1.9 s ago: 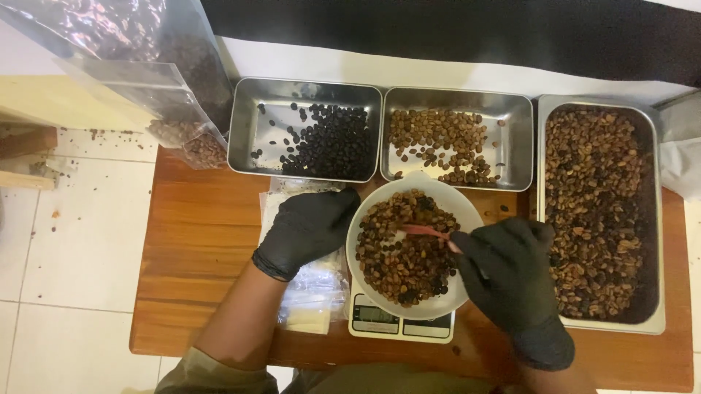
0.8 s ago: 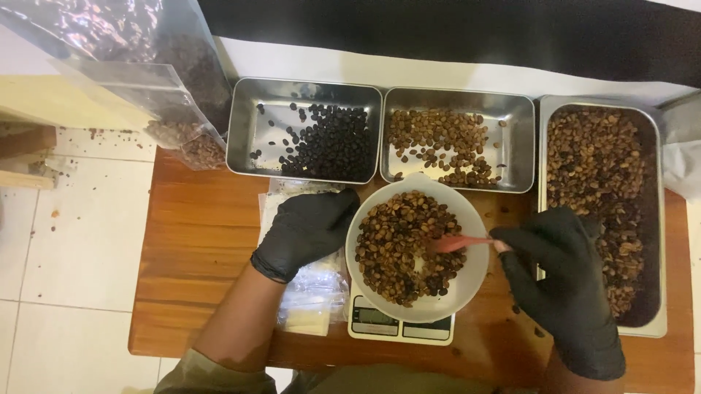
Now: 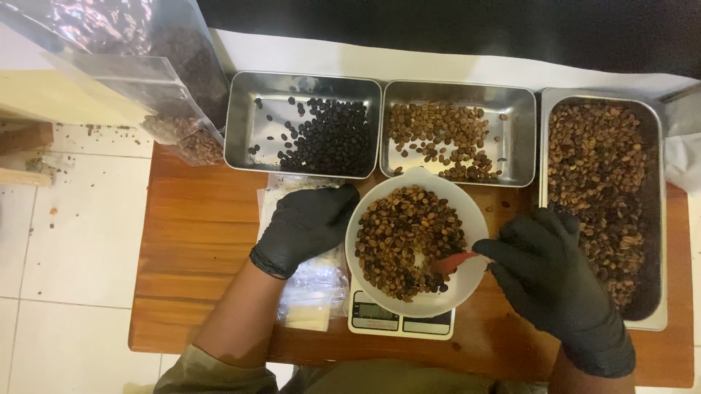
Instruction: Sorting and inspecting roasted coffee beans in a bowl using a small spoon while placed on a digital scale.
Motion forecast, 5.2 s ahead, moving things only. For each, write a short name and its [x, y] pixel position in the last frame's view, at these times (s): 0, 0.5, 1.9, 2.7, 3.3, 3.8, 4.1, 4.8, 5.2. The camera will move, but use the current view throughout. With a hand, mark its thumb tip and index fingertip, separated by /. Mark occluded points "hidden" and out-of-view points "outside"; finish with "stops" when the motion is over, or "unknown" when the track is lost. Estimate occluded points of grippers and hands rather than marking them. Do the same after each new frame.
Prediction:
small red spoon: [458, 259] [455, 268] [451, 281] [425, 282] [427, 265] [420, 143] [412, 124] [439, 260] [434, 268]
right hand: [492, 260]/[480, 250] [492, 263]/[476, 261] [483, 279]/[472, 268] [453, 275]/[443, 267] [450, 248]/[445, 249] [459, 142]/[451, 148] [446, 151]/[438, 145] [473, 260]/[465, 254] [467, 274]/[455, 262]

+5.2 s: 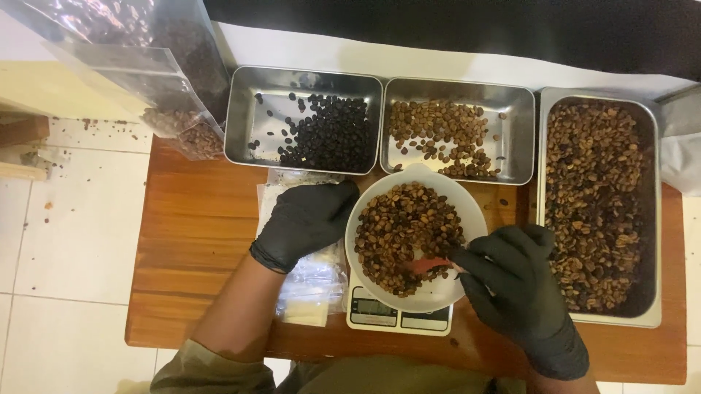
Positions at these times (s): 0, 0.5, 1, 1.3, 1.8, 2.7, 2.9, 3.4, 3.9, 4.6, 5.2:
small red spoon: [433, 263] [430, 267] [435, 269] [436, 270] [433, 275] [425, 273] [422, 276] [426, 267] [408, 131] [436, 216] [429, 223]
right hand: [465, 269]/[453, 257] [468, 267]/[456, 266] [460, 263]/[455, 257] [461, 267]/[453, 256] [454, 267]/[449, 261] [447, 264]/[443, 261] [445, 263]/[438, 260] [450, 251]/[446, 247] [443, 143]/[439, 141] [469, 229]/[460, 222] [465, 228]/[451, 222]

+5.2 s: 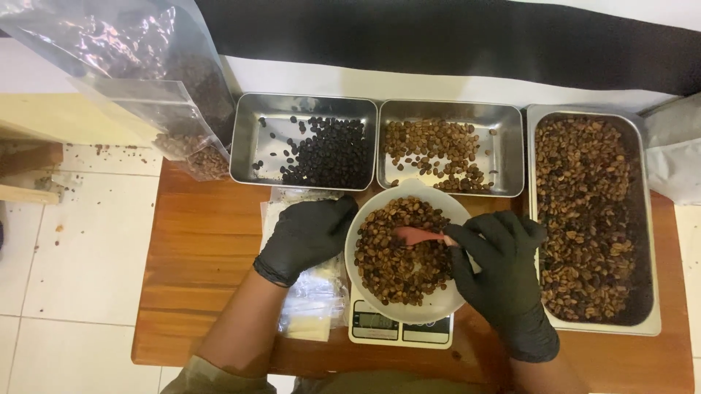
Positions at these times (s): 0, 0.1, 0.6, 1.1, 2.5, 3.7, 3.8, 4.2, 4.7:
small red spoon: [424, 235] [424, 237] [410, 237] [399, 240] [418, 239] [441, 213] [450, 214] [439, 234] [439, 227]
right hand: [459, 239]/[445, 233] [454, 240]/[444, 233] [440, 234]/[429, 222] [420, 227]/[416, 222] [439, 220]/[438, 219] [475, 224]/[466, 209] [486, 228]/[476, 214] [468, 248]/[463, 235] [470, 249]/[462, 231]

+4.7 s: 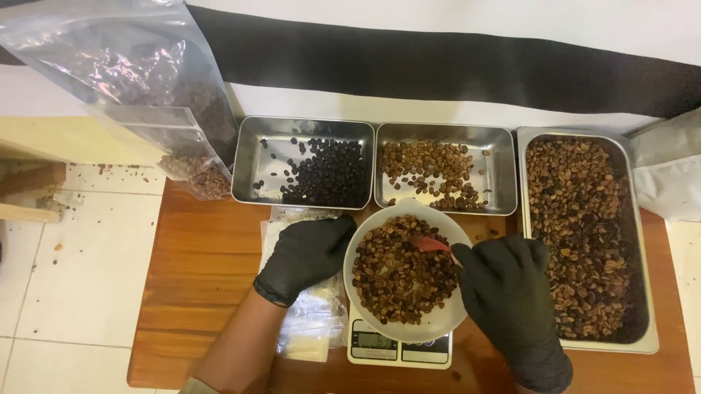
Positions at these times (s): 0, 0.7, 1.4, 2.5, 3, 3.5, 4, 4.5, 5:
small red spoon: [435, 245] [424, 232] [408, 241] [385, 253] [381, 255] [386, 256] [382, 267] [392, 268] [395, 269]
right hand: [465, 267]/[457, 249] [466, 239]/[449, 234] [441, 247]/[427, 231] [413, 256]/[404, 243] [417, 259]/[398, 244] [424, 263]/[399, 245] [422, 271]/[400, 250] [423, 270]/[411, 248] [428, 270]/[417, 257]

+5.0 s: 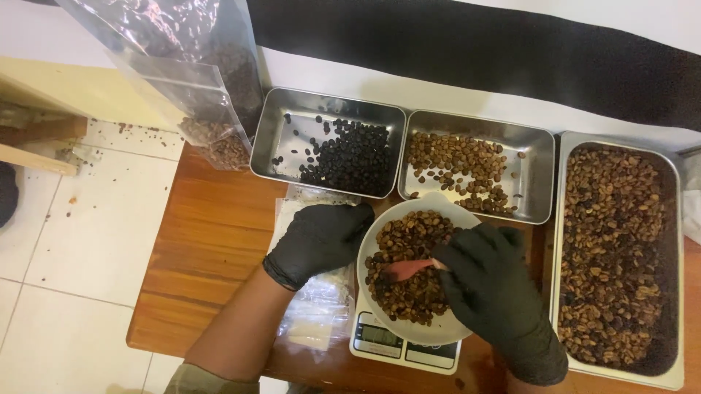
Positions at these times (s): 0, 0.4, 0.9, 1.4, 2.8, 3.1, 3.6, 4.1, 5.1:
small red spoon: [412, 266] [402, 273] [401, 277] [404, 282] [447, 240] [430, 271] [415, 262] [410, 260] [408, 258]
right hand: [447, 272]/[437, 256] [436, 277]/[427, 265] [431, 281]/[421, 264] [436, 281]/[425, 270] [487, 249]/[471, 237] [465, 265]/[456, 261] [450, 275]/[436, 261] [444, 268]/[433, 248] [438, 261]/[436, 251]

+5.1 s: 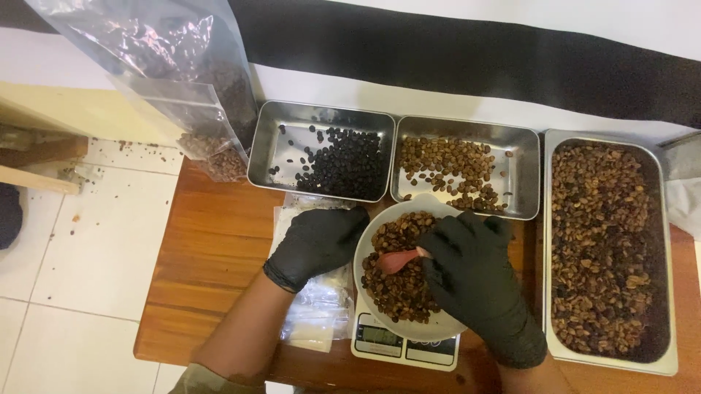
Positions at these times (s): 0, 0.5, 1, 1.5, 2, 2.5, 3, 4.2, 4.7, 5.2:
small red spoon: [402, 258] [406, 265] [411, 173] [440, 228] [457, 279] [477, 263] [466, 263] [446, 218] [432, 223] [423, 227]
right hand: [431, 259]/[428, 250] [433, 264]/[423, 251] [437, 180]/[431, 172] [468, 237]/[460, 223] [486, 285]/[482, 271] [508, 283]/[504, 268] [498, 278]/[489, 264] [480, 234]/[463, 218] [450, 230]/[440, 215] [442, 224]/[440, 218]

